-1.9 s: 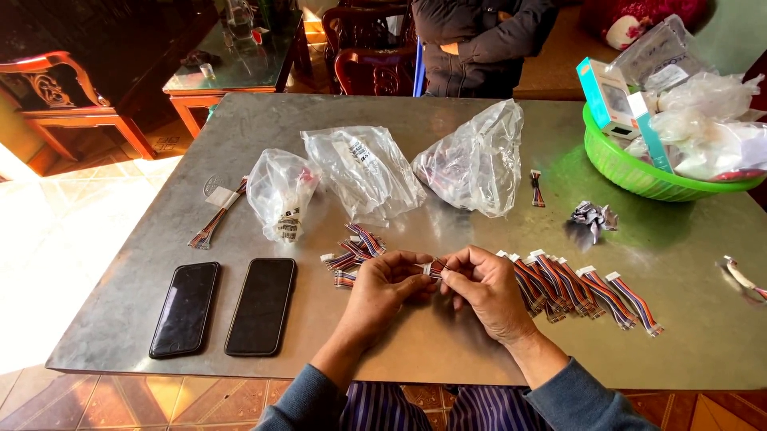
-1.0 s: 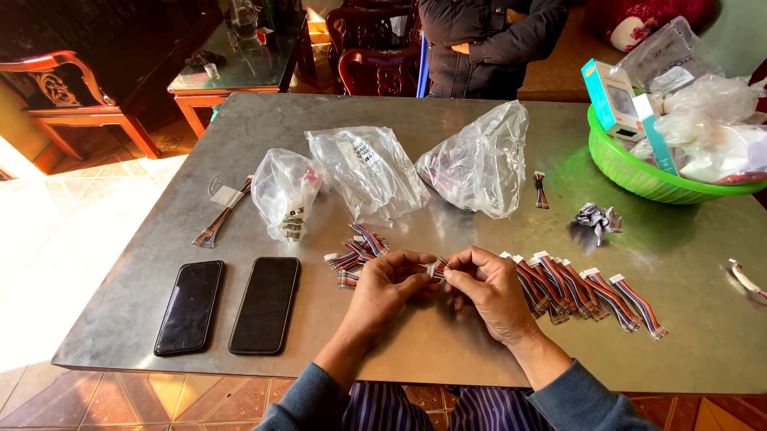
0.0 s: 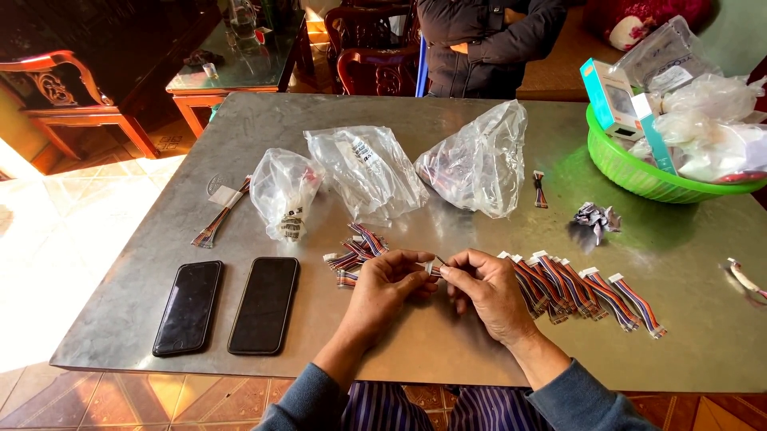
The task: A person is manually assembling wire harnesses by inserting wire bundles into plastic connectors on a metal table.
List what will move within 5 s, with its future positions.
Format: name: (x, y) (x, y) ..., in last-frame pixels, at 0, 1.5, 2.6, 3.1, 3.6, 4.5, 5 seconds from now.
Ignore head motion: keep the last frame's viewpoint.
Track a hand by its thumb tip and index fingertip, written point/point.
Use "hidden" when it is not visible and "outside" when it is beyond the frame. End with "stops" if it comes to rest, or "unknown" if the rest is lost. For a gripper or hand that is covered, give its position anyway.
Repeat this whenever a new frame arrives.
right hand: (442, 271)/(443, 276) (453, 260)/(439, 274) (443, 274)/(440, 283) (441, 276)/(439, 278) (444, 277)/(444, 280) (451, 275)/(451, 279) (452, 275)/(451, 277)

